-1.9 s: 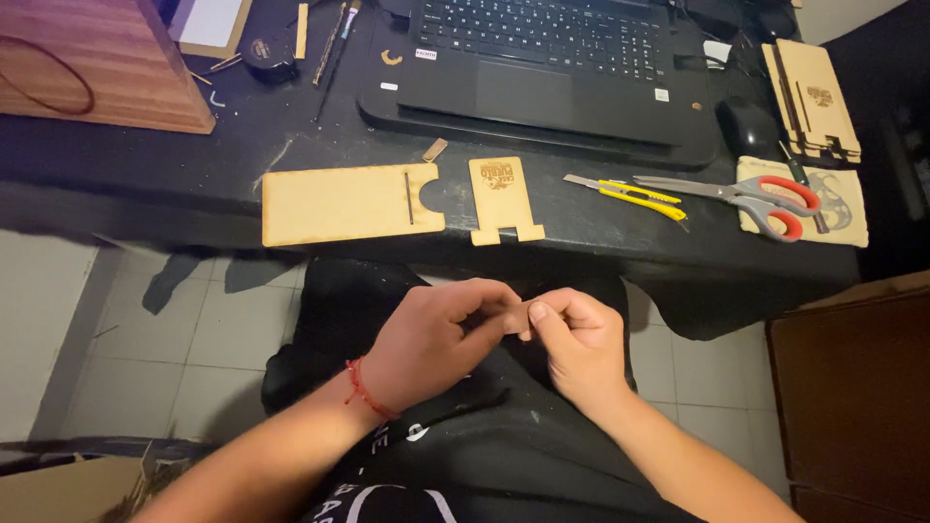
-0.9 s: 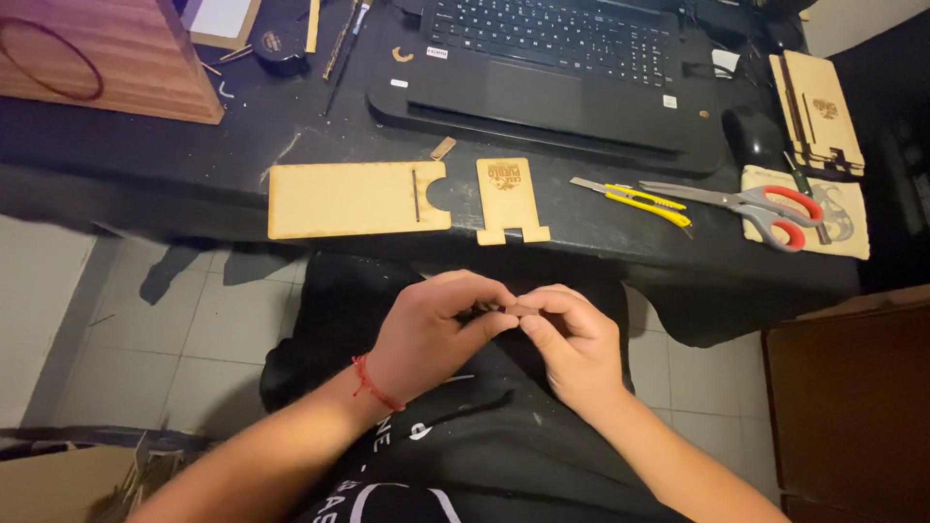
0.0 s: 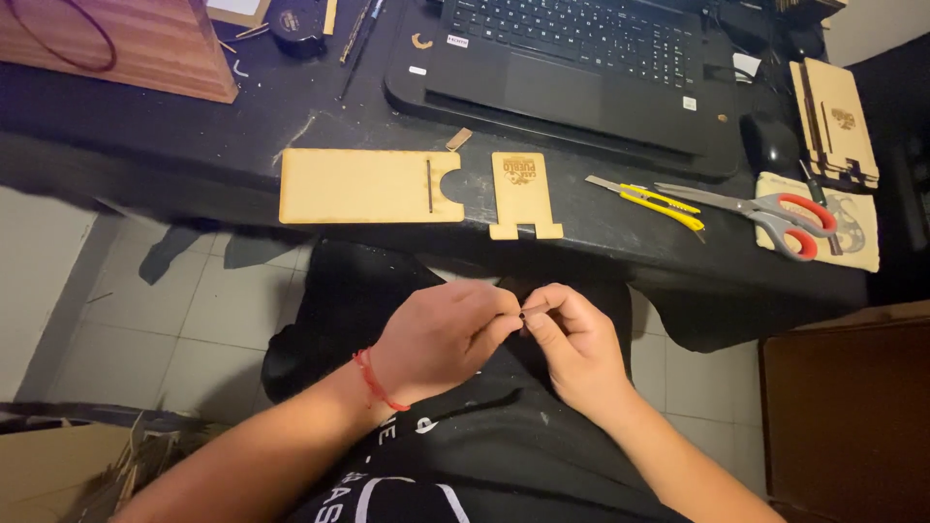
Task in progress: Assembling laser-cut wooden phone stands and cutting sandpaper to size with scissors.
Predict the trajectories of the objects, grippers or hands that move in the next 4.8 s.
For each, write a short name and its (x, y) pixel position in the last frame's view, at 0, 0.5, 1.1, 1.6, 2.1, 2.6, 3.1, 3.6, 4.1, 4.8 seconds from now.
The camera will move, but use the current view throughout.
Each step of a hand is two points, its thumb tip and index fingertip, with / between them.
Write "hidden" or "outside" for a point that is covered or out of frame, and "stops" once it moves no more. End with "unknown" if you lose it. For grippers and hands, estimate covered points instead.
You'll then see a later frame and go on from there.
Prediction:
small folded sandpaper scrap: (530, 311) (499, 294) (472, 313) (493, 338) (495, 334) hidden hidden hidden hidden (489, 335)
long slotted wooden panel: (369, 186) (369, 186) (403, 287) (450, 283) (468, 281) stops
left hand: (513, 314)/(514, 316) (479, 287)/(473, 288) (418, 285)/(419, 267) (465, 309)/(464, 256) (474, 275)/(489, 258) (474, 280)/(483, 261) (483, 289)/(504, 278) (476, 282)/(503, 268) stops
right hand: (535, 311)/(525, 310) (520, 294)/(515, 292) (485, 323)/(475, 319) (492, 357)/(489, 345) (494, 369)/(494, 347) (501, 365)/(491, 346) (495, 367)/(483, 360) (487, 364)/(478, 364) (485, 366)/(478, 359) (498, 366)/(487, 350)

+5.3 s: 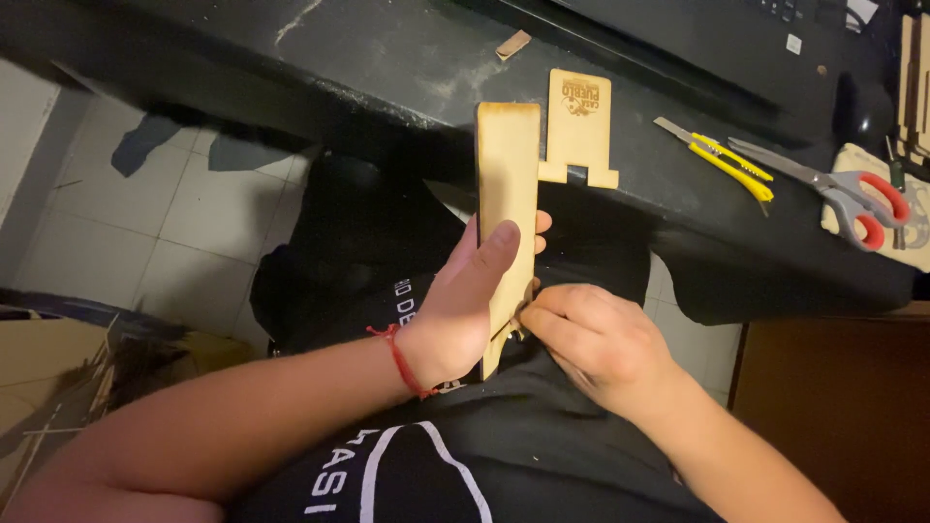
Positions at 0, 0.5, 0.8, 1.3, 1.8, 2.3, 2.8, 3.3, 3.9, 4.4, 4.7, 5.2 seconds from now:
long slotted wooden panel: (507, 232) (509, 232) (521, 233) (526, 237) (513, 236) (508, 230) (502, 222) (514, 229) (498, 230) (497, 228) (498, 232) (503, 226)
left hand: (507, 228)/(537, 213) (510, 231)/(539, 208) (490, 268)/(551, 213) (505, 274)/(553, 220) (507, 266)/(544, 213) (492, 264)/(539, 208) (497, 253)/(533, 196) (504, 262)/(548, 217) (487, 265)/(524, 211) stops
right hand: (545, 326)/(524, 313) (545, 322)/(531, 305) (544, 318)/(532, 301) (547, 343)/(523, 319) (544, 339)/(522, 321) (543, 335)/(518, 311) (538, 336)/(513, 315) (528, 356)/(510, 338) (533, 346)/(509, 326) (534, 356)/(511, 339) (538, 361)/(511, 351) (529, 350)/(505, 341)

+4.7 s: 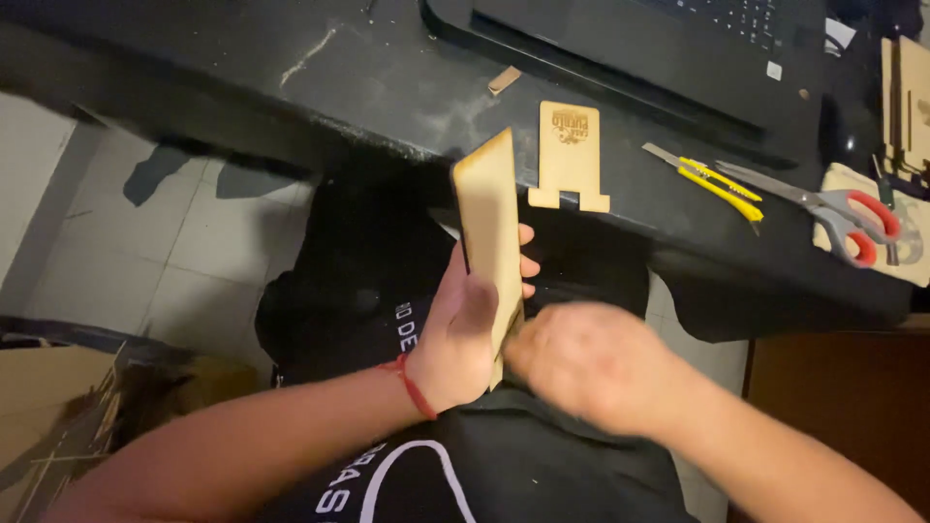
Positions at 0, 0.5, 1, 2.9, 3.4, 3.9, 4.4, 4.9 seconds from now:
small folded sandpaper scrap: (513, 328) (512, 319) (515, 336) (650, 332) (565, 396) (665, 195) hidden hidden
long slotted wooden panel: (491, 253) (496, 247) (504, 245) (509, 352) (623, 297) (375, 92) (460, 77) (562, 105)
small notched wooden support: (570, 155) (570, 155) (570, 155) (570, 155) (570, 155) (570, 155) (568, 148) (656, 174)
left hand: (477, 290)/(521, 234) (481, 288)/(526, 234) (489, 299)/(534, 230) (237, 341)/(313, 357) (557, 269)/(585, 222) (394, 202)/(403, 218) (444, 137)/(468, 143) (524, 140)/(548, 148)
right hand: (533, 379)/(508, 369) (525, 368)/(503, 359) (527, 379)/(501, 360) (670, 336)/(662, 340) (599, 390)/(590, 383) (693, 192)/(673, 200) (583, 220)/(577, 189) (719, 254)/(726, 237)

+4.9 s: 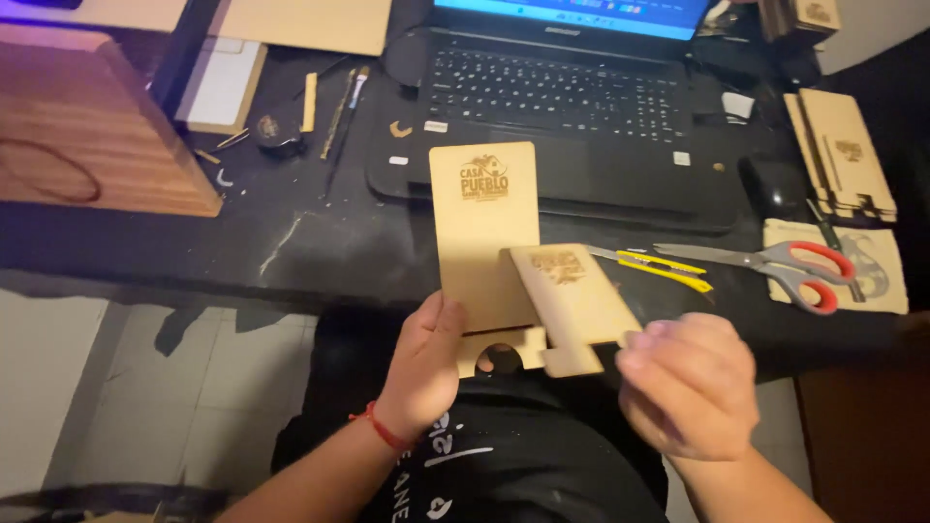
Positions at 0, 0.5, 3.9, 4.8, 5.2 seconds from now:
long slotted wooden panel: (488, 257) (464, 257) (342, 257) stops
small notched wooden support: (575, 305) (609, 324) (550, 305) stops
large red-brown sandpaper sheet: hidden hidden outside (632, 207) (482, 222)
left hand: (458, 299)/(488, 291) (391, 273)/(519, 264) (617, 410)/(633, 398) (558, 307)/(553, 238) (397, 292)/(389, 228)
right hand: (638, 376)/(639, 361) (654, 383)/(659, 379) outside (660, 377)/(641, 346) (796, 292)/(781, 260)

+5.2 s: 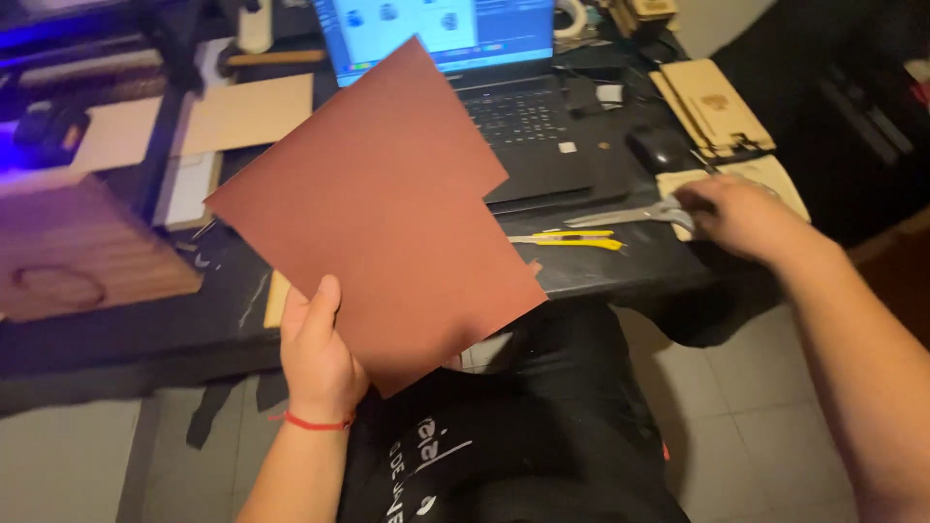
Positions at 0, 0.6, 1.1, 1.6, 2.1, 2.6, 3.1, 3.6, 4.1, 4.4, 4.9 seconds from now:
large red-brown sandpaper sheet: (385, 218) (313, 241) (280, 242) (263, 245) (268, 248) (276, 249) (305, 240) (326, 242) (329, 240) (342, 277) (369, 290)
grey and red scissors: (666, 212) (717, 216) (594, 376) (489, 375) (476, 374) (478, 367) (481, 365) (479, 363) (489, 394) (622, 366) (599, 336)
left hand: (329, 281)/(319, 240) (260, 316)/(255, 272) (238, 319)/(224, 277) (233, 327)/(214, 280) (243, 331)/(227, 293) (243, 331)/(230, 293) (268, 329)/(266, 328) (282, 333)/(280, 333) (266, 324)/(259, 298) (251, 324)/(260, 285) (272, 331)/(291, 289)
right hand: (698, 220)/(679, 198) (761, 251)/(743, 197) (635, 433)/(588, 358) (510, 434)/(474, 349) (497, 436)/(459, 352) (499, 432)/(467, 354) (500, 428)/(470, 355) (495, 427)/(468, 348) (512, 451)/(472, 372) (677, 418)/(603, 355) (661, 379)/(580, 330)

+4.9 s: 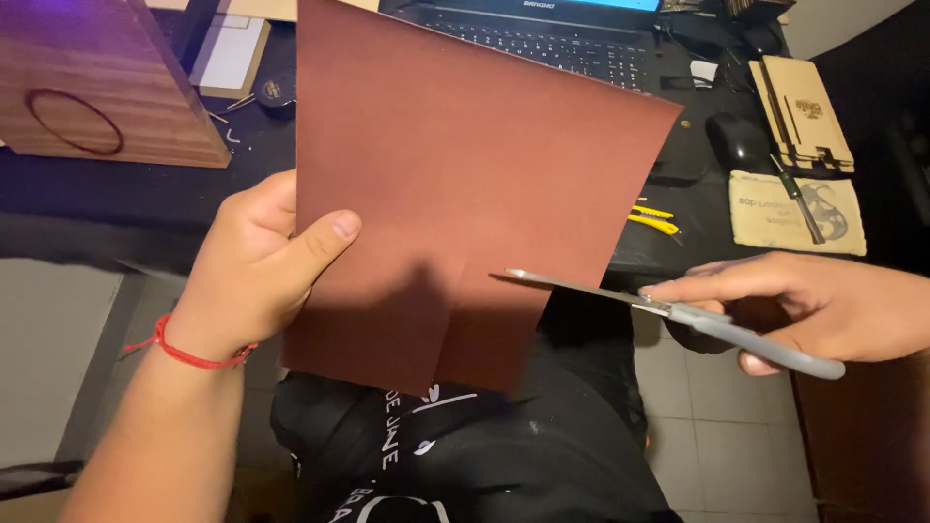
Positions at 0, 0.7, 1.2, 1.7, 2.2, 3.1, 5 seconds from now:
large red-brown sandpaper sheet: (458, 200) (463, 208) (464, 214) (467, 208) (467, 90) outside hidden
grey and red scissors: (668, 311) (667, 310) (670, 316) (672, 322) (616, 184) (804, 188) (807, 21)
left hand: (348, 217)/(370, 178) (355, 226)/(378, 180) (362, 230)/(393, 212) (375, 241)/(410, 209) (388, 92)/(406, 74) (331, 12)/outside unknown
right hand: (733, 368)/(645, 301) (727, 361)/(639, 299) (728, 362)/(644, 305) (732, 368)/(652, 313) (673, 216)/(616, 190) (828, 242)/(823, 198) (806, 53)/(815, 34)

